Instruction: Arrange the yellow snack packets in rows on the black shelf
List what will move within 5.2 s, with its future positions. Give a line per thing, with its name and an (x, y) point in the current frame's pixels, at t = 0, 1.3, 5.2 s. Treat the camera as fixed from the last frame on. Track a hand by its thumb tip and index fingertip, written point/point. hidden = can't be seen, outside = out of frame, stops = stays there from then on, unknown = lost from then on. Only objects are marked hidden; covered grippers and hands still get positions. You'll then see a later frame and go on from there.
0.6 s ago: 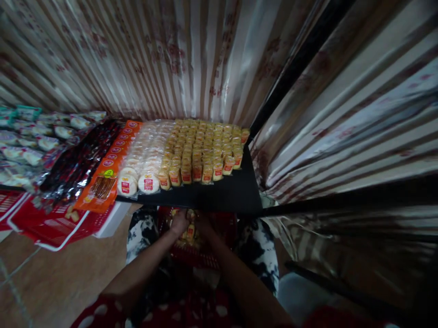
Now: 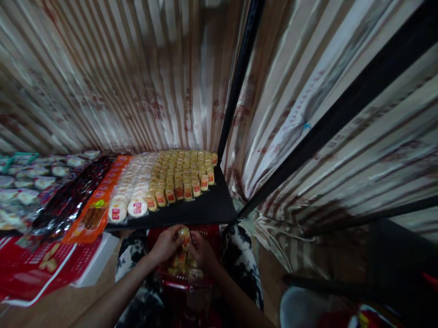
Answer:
yellow snack packet: (185, 237) (221, 155) (215, 160)
left hand: (182, 238)/(186, 230) (220, 155)/(222, 152) unknown
right hand: (189, 243)/(186, 234) (225, 165)/(225, 160) unknown

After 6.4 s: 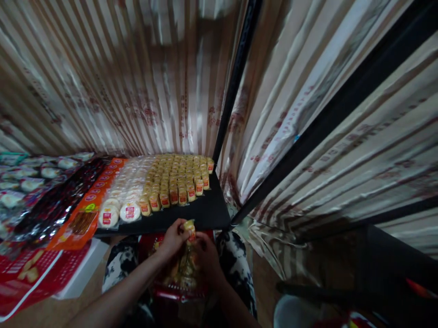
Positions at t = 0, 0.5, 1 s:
yellow snack packet: (190, 231) (209, 183) (219, 166)
left hand: (193, 231)/(189, 226) (208, 182)/(209, 176) (217, 164)/(220, 159)
right hand: (195, 241)/(193, 235) (212, 194)/(212, 187) (218, 175)/(219, 170)

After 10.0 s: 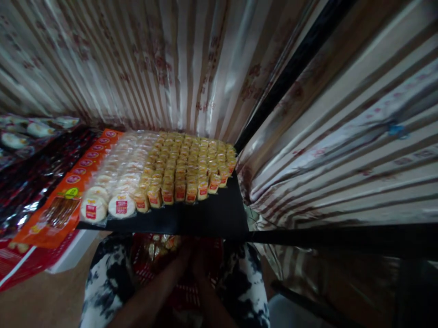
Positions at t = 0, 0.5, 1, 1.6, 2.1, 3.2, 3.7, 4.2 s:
yellow snack packet: hidden hidden (195, 256) (202, 235) (228, 183) (232, 164) (231, 167) (229, 169)

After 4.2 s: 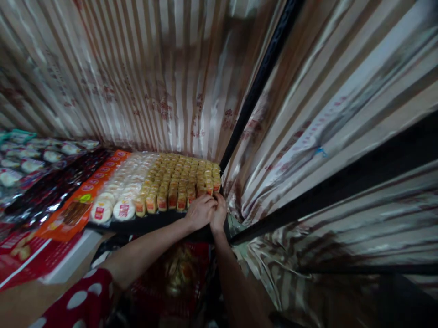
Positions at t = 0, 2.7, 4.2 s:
yellow snack packet: hidden (183, 258) (213, 208)
left hand: (212, 209)/(220, 208) (178, 260)/(179, 253) (211, 205)/(214, 198)
right hand: (216, 205)/(215, 195) (185, 259)/(184, 252) (214, 214)/(220, 204)

